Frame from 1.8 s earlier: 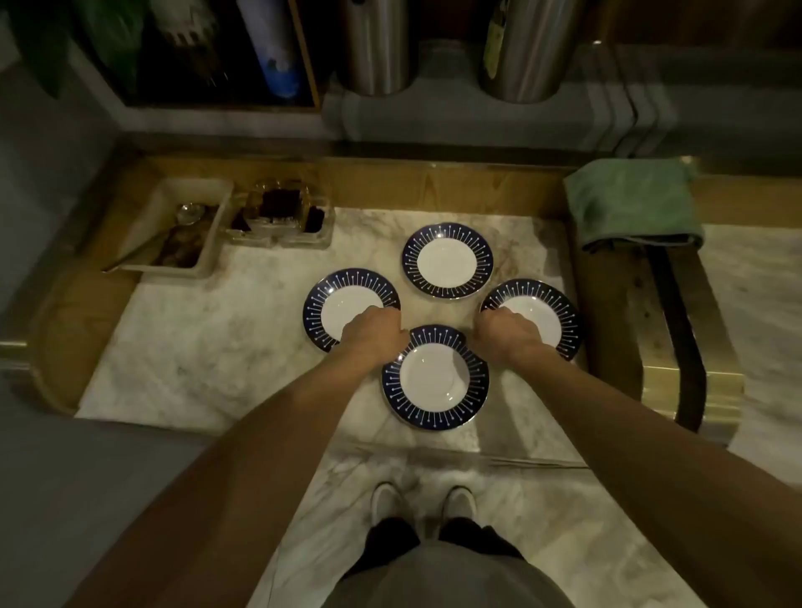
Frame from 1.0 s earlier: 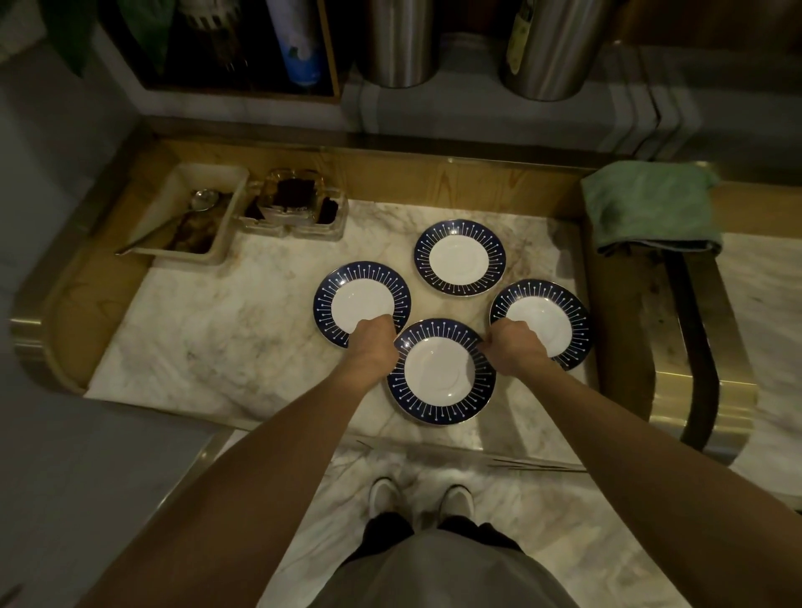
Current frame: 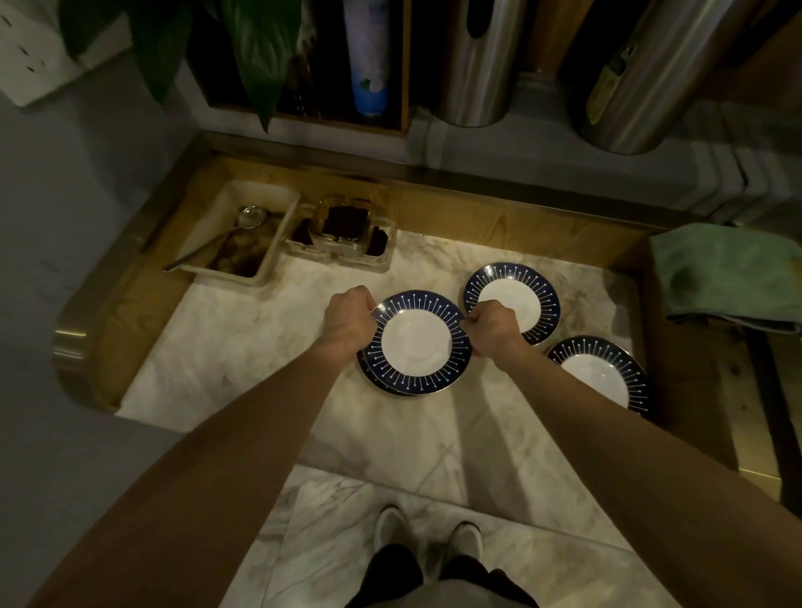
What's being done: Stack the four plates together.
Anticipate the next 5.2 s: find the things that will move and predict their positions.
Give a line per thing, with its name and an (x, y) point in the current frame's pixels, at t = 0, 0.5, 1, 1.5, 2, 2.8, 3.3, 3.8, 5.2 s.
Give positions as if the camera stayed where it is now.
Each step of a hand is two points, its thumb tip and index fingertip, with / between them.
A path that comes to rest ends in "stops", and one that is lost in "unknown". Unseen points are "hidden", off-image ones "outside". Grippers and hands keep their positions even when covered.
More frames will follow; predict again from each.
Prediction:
white plate with navy patterned rim: (594, 382) (594, 382) (594, 382) (594, 382) (594, 382) (591, 390) (580, 386) (510, 352) (408, 343)
left hand: (375, 310)/(371, 308) (353, 315)/(360, 308) (368, 320)/(372, 316) (409, 310)/(407, 311) (504, 331)/(498, 329) (558, 378)/(547, 365) (533, 370)/(534, 359) (464, 325)/(464, 319) (358, 322)/(360, 318)
right hand: (462, 320)/(465, 327) (450, 322)/(460, 326) (448, 325)/(457, 316) (468, 320)/(483, 319) (574, 343)/(588, 337) (618, 364)/(623, 343) (625, 366)/(620, 357) (561, 337)/(561, 332) (456, 327)/(458, 324)

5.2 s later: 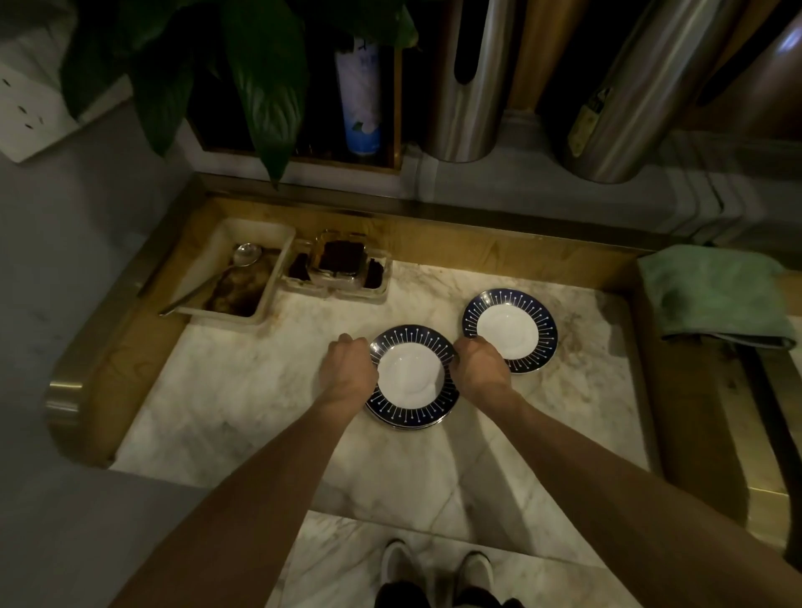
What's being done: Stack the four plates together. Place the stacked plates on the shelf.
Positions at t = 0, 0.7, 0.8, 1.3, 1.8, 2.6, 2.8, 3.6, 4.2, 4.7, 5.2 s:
white plate with navy patterned rim: (509, 331) (509, 331) (509, 331) (511, 330) (507, 332) (463, 330) (443, 346) (413, 373) (411, 374) (413, 374) (472, 365)
left hand: (360, 357)/(360, 352) (463, 330)/(469, 319) (477, 327)/(485, 313) (483, 316)/(482, 293) (466, 311)/(466, 309) (413, 316)/(415, 309) (390, 332)/(392, 326) (360, 365)/(360, 351) (366, 365)/(358, 358) (371, 368)/(366, 361) (429, 346)/(426, 338)
right hand: (458, 356)/(459, 353) (528, 335)/(539, 321) (542, 334)/(552, 318) (551, 332)/(560, 310) (552, 329)/(555, 324) (514, 317)/(514, 316) (494, 331)/(493, 326) (461, 359)/(464, 353) (450, 360)/(460, 351) (452, 372)/(460, 367) (522, 371)/(522, 367)

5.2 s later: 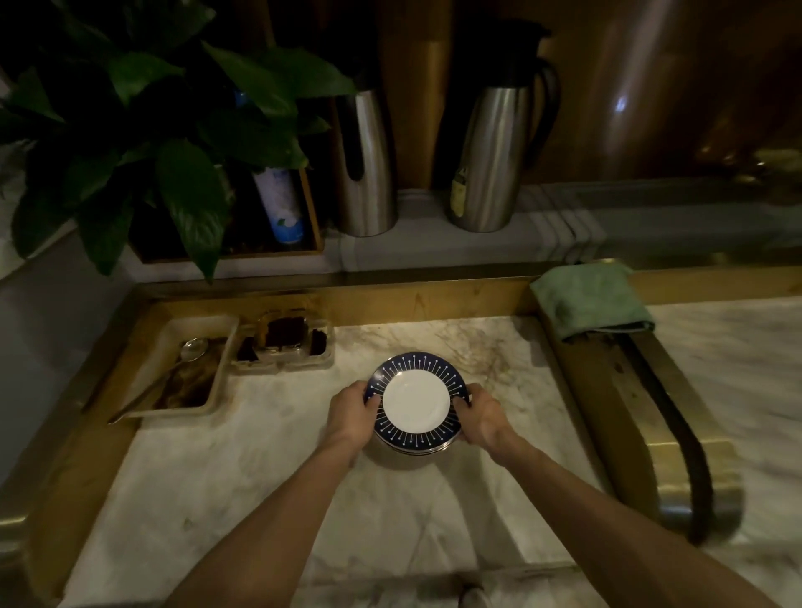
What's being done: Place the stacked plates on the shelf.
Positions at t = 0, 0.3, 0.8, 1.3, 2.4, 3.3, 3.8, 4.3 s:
white plate with navy patterned rim: hidden hidden (612, 369) (756, 370) (761, 248) (653, 216) (641, 208) (644, 205)
white plate with navy patterned rim: hidden hidden (611, 373) (755, 374) (760, 251) (654, 219) (641, 211) (645, 208)
white plate with navy patterned rim: hidden hidden (611, 365) (752, 365) (759, 245) (650, 215) (638, 207) (642, 204)
white plate with navy patterned rim: (416, 401) (469, 373) (614, 363) (758, 363) (763, 241) (653, 211) (640, 203) (644, 201)
left hand: (375, 392)/(373, 387) (428, 356)/(429, 350) (565, 341)/(563, 334) (709, 340)/(699, 341) (715, 226)/(706, 229) (625, 204)/(618, 208) (614, 197)/(604, 201) (620, 192)/(607, 201)
right hand: (458, 395)/(460, 393) (520, 374)/(519, 374) (676, 371)/(667, 371) outside outside (690, 200)/(679, 203) (675, 193)/(665, 202) (678, 192)/(668, 203)

